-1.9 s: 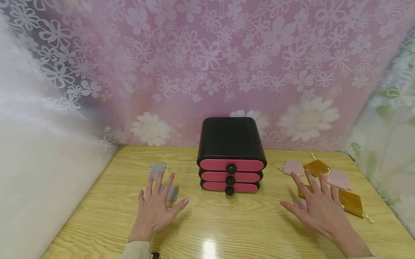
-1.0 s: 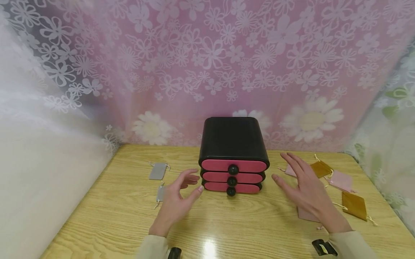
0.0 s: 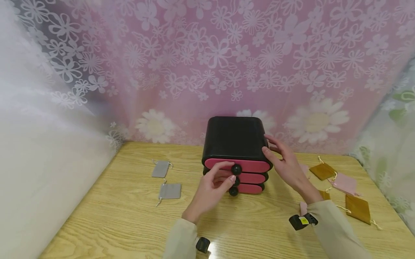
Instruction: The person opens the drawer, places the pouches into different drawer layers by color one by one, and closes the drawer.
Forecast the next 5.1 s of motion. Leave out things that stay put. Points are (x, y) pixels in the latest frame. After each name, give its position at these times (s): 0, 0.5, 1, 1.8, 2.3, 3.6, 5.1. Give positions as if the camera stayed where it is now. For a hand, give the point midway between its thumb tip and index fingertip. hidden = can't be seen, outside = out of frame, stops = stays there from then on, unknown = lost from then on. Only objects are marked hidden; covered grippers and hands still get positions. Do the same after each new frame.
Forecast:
pink drawer with black knob: (237, 165) (237, 165) (237, 165) (237, 166) (237, 169) (237, 173) (238, 175)
left hand: (238, 171) (242, 170) (242, 170) (242, 172) (242, 174) (243, 181) (242, 185)

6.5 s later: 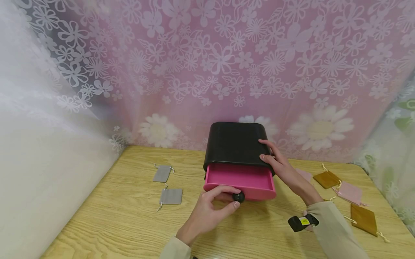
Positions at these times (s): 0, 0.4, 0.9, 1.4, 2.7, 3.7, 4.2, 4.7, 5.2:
left hand: (243, 198) (244, 199) (244, 202) (243, 203) (226, 197) (189, 181) (186, 184) (182, 185) (180, 186)

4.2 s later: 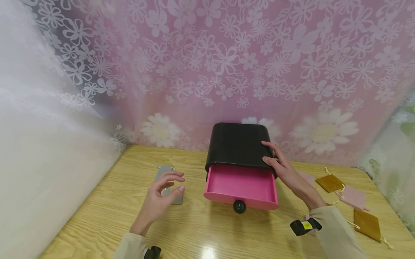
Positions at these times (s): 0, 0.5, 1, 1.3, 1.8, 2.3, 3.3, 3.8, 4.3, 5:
gray drawstring pouch: (172, 196) (172, 196) (172, 196) (172, 196) (172, 196) (174, 197) (174, 197) (174, 198) (173, 189) (176, 173)
left hand: (188, 185) (184, 185) (181, 187) (179, 192) (177, 196) (177, 198) (177, 200) (178, 198) (177, 191) (180, 176)

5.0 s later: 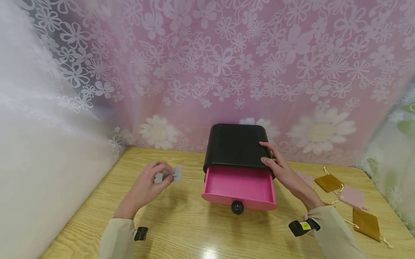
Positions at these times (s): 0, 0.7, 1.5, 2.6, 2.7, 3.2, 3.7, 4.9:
gray drawstring pouch: (172, 173) (180, 169) (199, 171) (223, 171) (225, 170) (230, 171) (232, 179) (231, 187)
left hand: (178, 177) (186, 173) (203, 174) (227, 176) (228, 176) (232, 176) (234, 182) (233, 185)

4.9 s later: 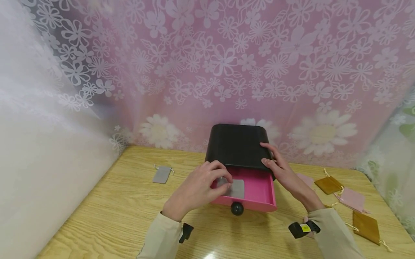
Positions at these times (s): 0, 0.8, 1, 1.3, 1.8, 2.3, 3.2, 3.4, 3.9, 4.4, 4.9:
left hand: (234, 186) (225, 176) (221, 174) (216, 170) (209, 170) (202, 169) (193, 168) (191, 168) (185, 171) (177, 171) (172, 172)

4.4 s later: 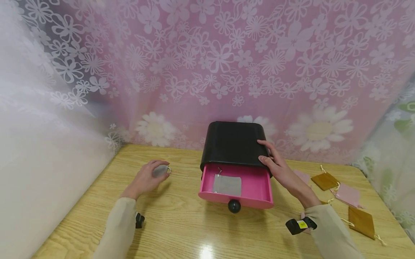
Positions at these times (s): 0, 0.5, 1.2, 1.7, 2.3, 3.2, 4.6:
gray drawstring pouch: (160, 171) (160, 171) (159, 172) (159, 172) (159, 172) (160, 173) (163, 158)
left hand: (174, 169) (169, 170) (167, 172) (167, 173) (167, 175) (166, 174) (172, 157)

